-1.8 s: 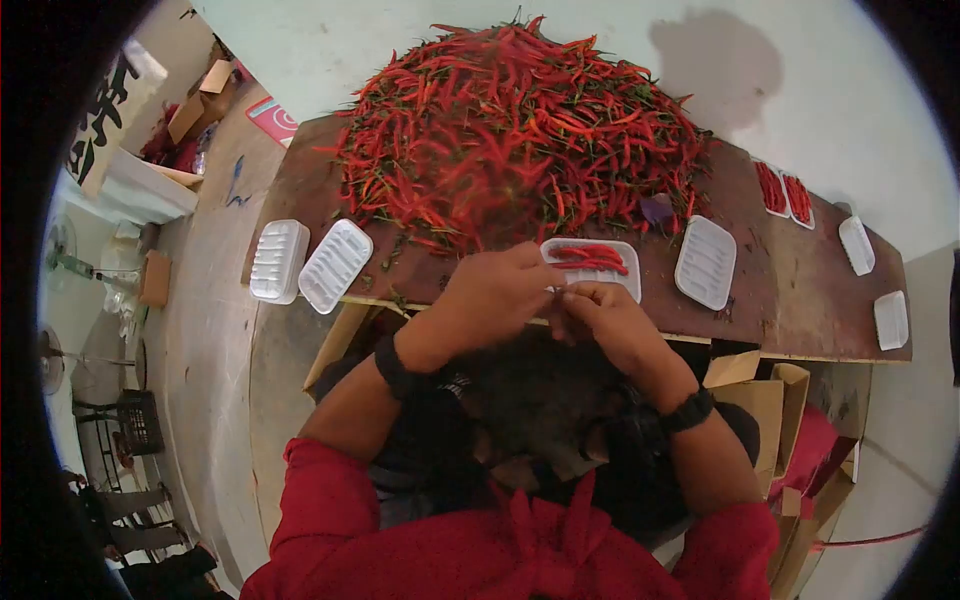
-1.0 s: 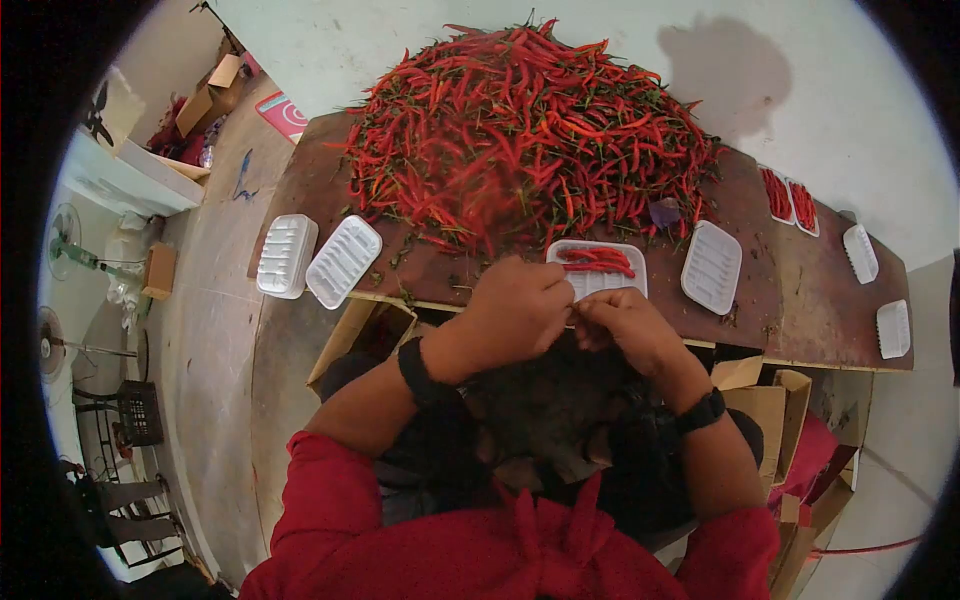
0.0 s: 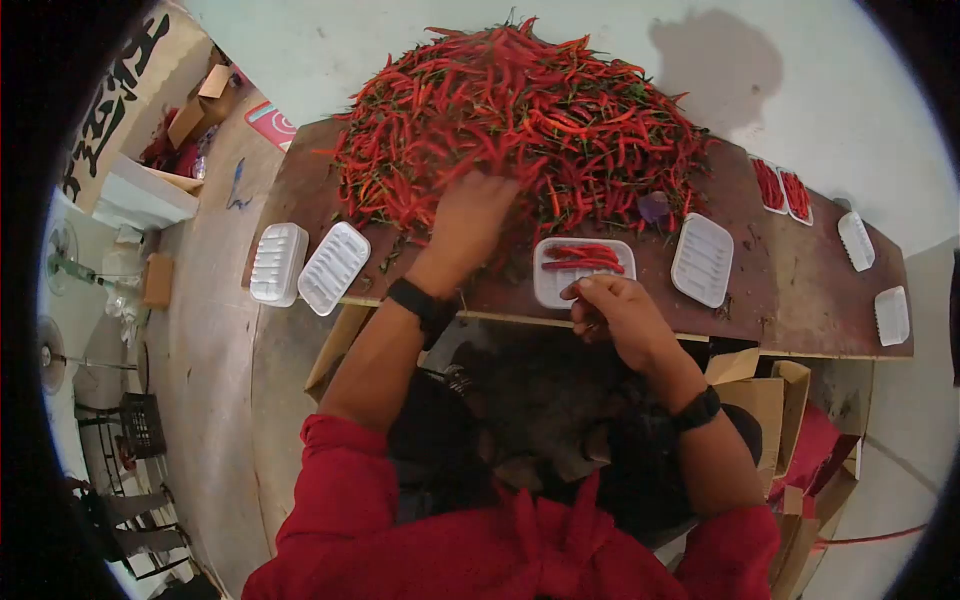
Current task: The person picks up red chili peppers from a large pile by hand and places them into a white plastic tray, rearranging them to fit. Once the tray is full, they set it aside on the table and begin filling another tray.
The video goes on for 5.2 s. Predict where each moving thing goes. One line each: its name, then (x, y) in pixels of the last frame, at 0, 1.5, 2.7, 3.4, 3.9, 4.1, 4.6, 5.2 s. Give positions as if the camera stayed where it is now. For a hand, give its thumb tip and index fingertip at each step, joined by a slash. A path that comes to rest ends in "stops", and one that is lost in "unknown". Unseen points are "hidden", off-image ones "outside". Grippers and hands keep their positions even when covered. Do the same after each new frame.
handful of dark chili scraps: (588, 310) (568, 309) (576, 311) (578, 309) (585, 313) (595, 310) (611, 295) (599, 306)
left hand: (498, 205)/(510, 190) (564, 286)/(554, 287) (563, 292)/(560, 286) (561, 288)/(564, 285) (556, 298)/(565, 291) (546, 308)/(547, 295) (464, 233)/(459, 223) (473, 228)/(460, 223)
right hand: (582, 283)/(564, 298) (560, 302)/(551, 300) (567, 297)/(568, 302) (569, 295)/(562, 300) (572, 292)/(562, 304) (580, 290)/(576, 301) (618, 254)/(601, 269) (601, 261)/(585, 286)

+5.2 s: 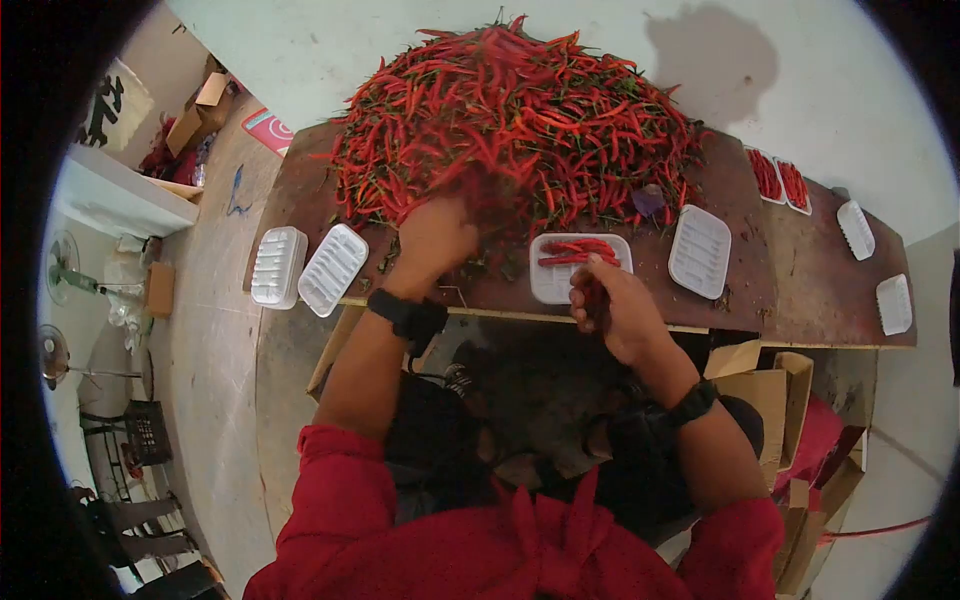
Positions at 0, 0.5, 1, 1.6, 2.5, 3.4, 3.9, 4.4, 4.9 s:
handful of dark chili scraps: (594, 298) (589, 303) (570, 312) (576, 318) (582, 308) (578, 320) (568, 314) (566, 310) (590, 321)
left hand: (468, 226)/(456, 221) (470, 227)/(462, 222) (533, 276)/(527, 269) (483, 218)/(473, 215) (456, 242)/(460, 224) (458, 203)/(460, 205) (483, 217)/(479, 215) (551, 271)/(545, 272) (563, 277)/(554, 267)
right hand: (595, 253)/(580, 280) (583, 262)/(566, 285) (565, 275)/(548, 290) (557, 287)/(549, 299) (576, 269)/(563, 288) (555, 289)/(552, 295) (546, 284)/(535, 283) (542, 292)/(540, 290) (572, 297)/(568, 305)

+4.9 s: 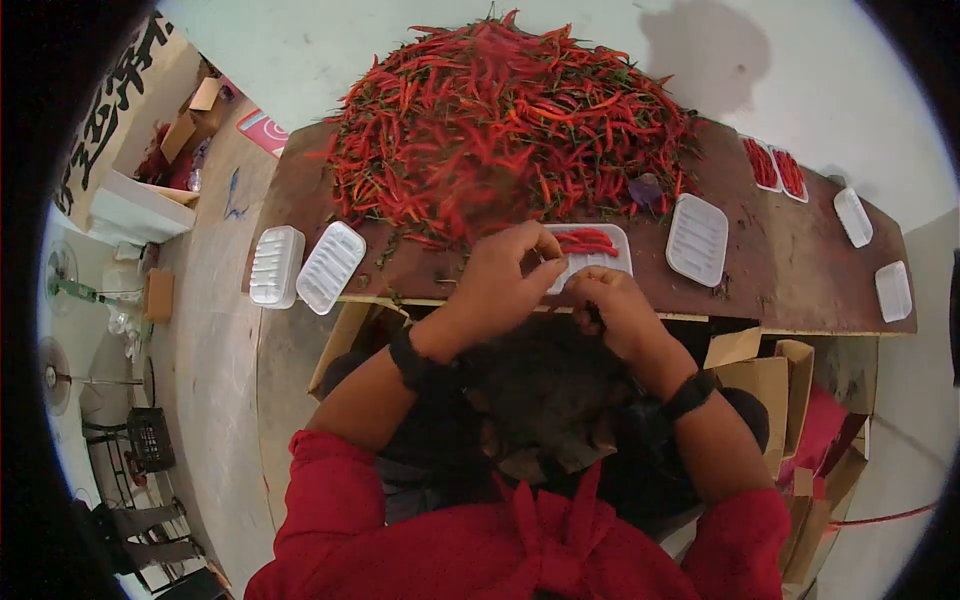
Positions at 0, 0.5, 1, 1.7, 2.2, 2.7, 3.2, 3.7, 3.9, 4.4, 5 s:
red chili pepper: hidden hidden hidden hidden (561, 295) (565, 291) (565, 296) (560, 289) (576, 291) (583, 255) (587, 251)
left hand: (561, 266)/(552, 257) (559, 326)/(556, 315) (532, 339)/(534, 325) (510, 228)/(513, 212) (556, 303)/(556, 301) (549, 297)/(550, 292) (550, 302)/(549, 295) (553, 292)/(545, 297) (569, 294)/(561, 305) (557, 257)/(557, 247) (564, 257)/(568, 245)
right hand: (571, 286)/(567, 295) (757, 343)/(756, 351) (697, 311)/(705, 294) (612, 282)/(617, 265) (587, 291)/(580, 270) (589, 292)/(589, 283) (586, 297)/(591, 292) (599, 306)/(601, 285) (593, 298)/(594, 285) (613, 262)/(613, 256) (612, 259)/(611, 252)

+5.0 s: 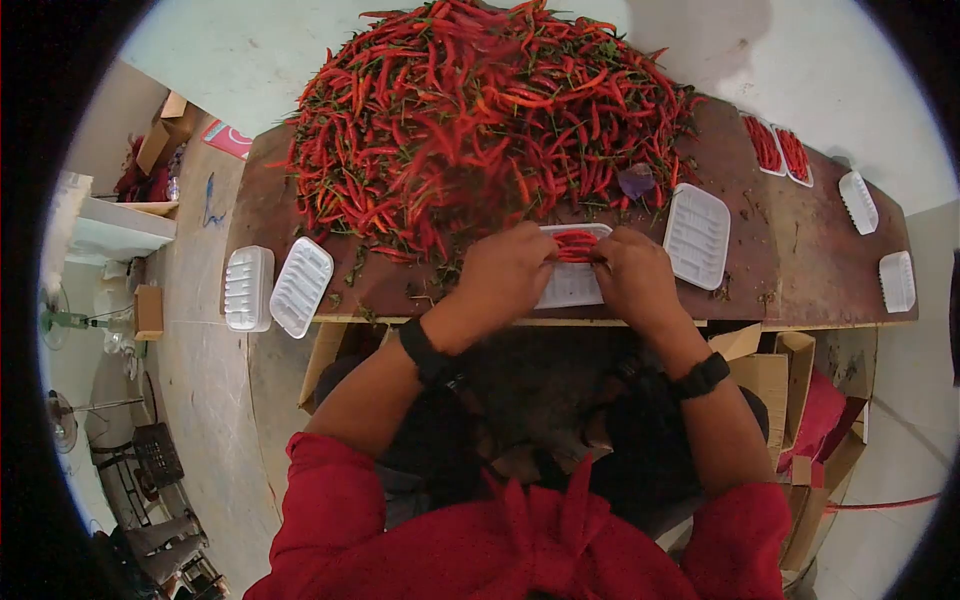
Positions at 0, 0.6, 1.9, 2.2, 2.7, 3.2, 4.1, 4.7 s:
red chili pepper: (571, 258) (577, 258) (548, 259) (548, 259) (548, 259) hidden hidden hidden
red chili pepper: hidden hidden hidden hidden (425, 237) (525, 273) (567, 266) (556, 291)
left hand: (546, 267)/(550, 253) (559, 264)/(560, 252) (513, 233)/(509, 220) (441, 204)/(440, 187) (435, 188)/(434, 185) (489, 238)/(498, 234) (563, 298)/(557, 289) (552, 304)/(552, 284)
right hand: (600, 264)/(600, 256) (599, 266)/(599, 251) (595, 262)/(604, 249) (587, 262)/(596, 252) (569, 280)/(574, 261) (536, 310)/(520, 308) (576, 316)/(573, 305) (584, 317)/(595, 306)

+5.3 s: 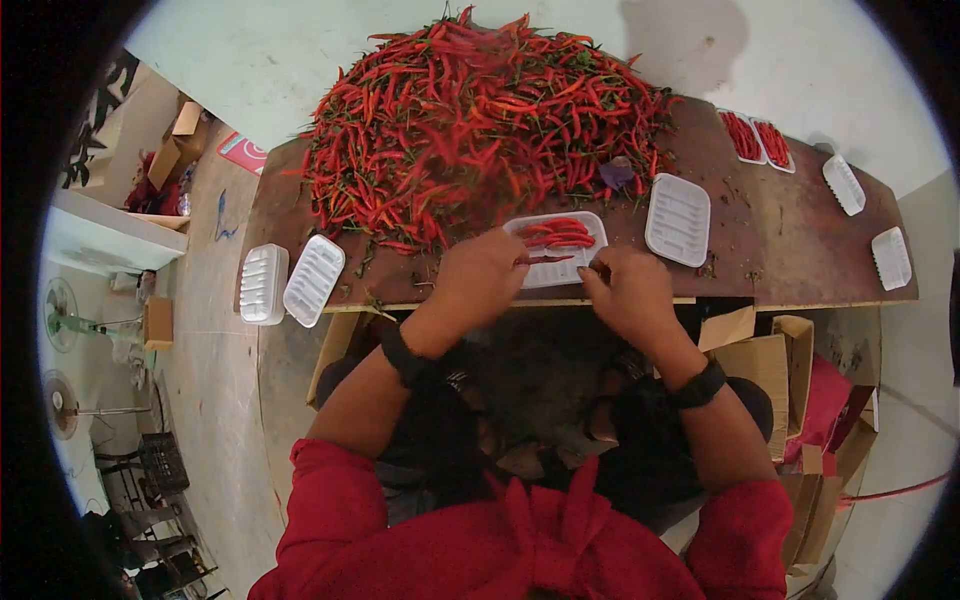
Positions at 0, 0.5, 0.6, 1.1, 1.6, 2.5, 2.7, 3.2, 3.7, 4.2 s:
red chili pepper: (542, 259) (552, 248) (552, 248) (552, 245) (550, 246) (551, 247) (551, 247) (553, 246) stops
left hand: (523, 268)/(521, 258) (527, 260)/(522, 251) (528, 261)/(524, 251) (522, 257)/(519, 249) (524, 256)/(521, 247) (523, 257)/(520, 247) (522, 256)/(520, 243) (527, 255)/(528, 241) stops
right hand: (586, 275)/(597, 274) (582, 264)/(585, 249) (575, 262)/(578, 246) (556, 324)/(556, 312) (580, 262)/(581, 252) (586, 253)/(584, 239) (584, 252)/(582, 238) (580, 246)/(580, 236) (579, 239)/(577, 226) (587, 231)/(591, 216)

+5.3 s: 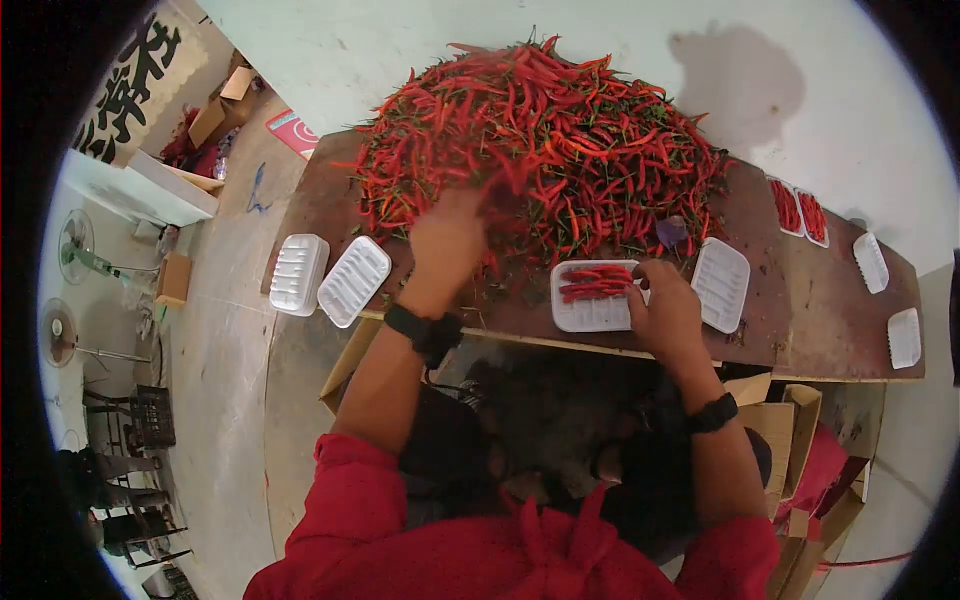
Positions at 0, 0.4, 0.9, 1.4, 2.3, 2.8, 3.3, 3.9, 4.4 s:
red chili pepper: hidden (449, 234) (554, 295) (586, 334) (590, 351) (598, 353) (609, 327) (605, 286) (602, 287)
left hand: (479, 225)/(473, 210) (446, 241)/(438, 234) (566, 312)/(559, 313) (583, 312)/(583, 315) (584, 359)/(586, 344) (594, 365)/(605, 338) (587, 331)/(587, 321) (591, 292)/(584, 274) (583, 285)/(581, 268)
right hand: (632, 289)/(641, 275) (618, 304)/(627, 285) (581, 359)/(589, 335) (603, 358)/(604, 347) (607, 388)/(622, 380) (608, 369)/(610, 352) (630, 336)/(632, 323) (618, 311)/(627, 296) (599, 321)/(604, 309)

